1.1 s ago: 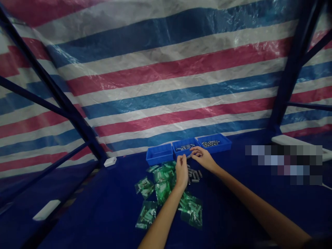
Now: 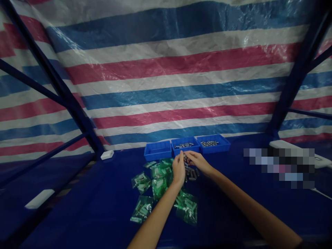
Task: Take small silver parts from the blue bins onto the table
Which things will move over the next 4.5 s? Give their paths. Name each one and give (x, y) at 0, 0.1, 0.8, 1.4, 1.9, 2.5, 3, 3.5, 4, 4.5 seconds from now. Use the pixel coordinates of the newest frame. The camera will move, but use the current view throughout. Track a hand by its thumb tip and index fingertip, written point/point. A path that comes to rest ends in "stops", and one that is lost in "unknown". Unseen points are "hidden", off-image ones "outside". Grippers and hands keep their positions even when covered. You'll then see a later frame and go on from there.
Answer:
small silver metal part: (185, 155) (185, 155) (196, 153) hidden hidden hidden hidden hidden hidden hidden
left hand: (182, 151)/(186, 157) (181, 151)/(185, 159) (184, 156)/(187, 160) (187, 156)/(191, 161) (183, 155)/(186, 159) (187, 158)/(187, 159) (189, 159)/(188, 159) (187, 153)/(186, 161) (187, 153)/(190, 163) (183, 151)/(185, 159)
right hand: (185, 153)/(182, 156) (186, 152)/(184, 157) (196, 148)/(197, 152) (193, 147)/(190, 141) (202, 186)/(190, 165) (192, 167)/(190, 163) (191, 164)/(189, 158) (188, 158)/(186, 148) (190, 152)/(186, 149) (188, 155)/(185, 151)

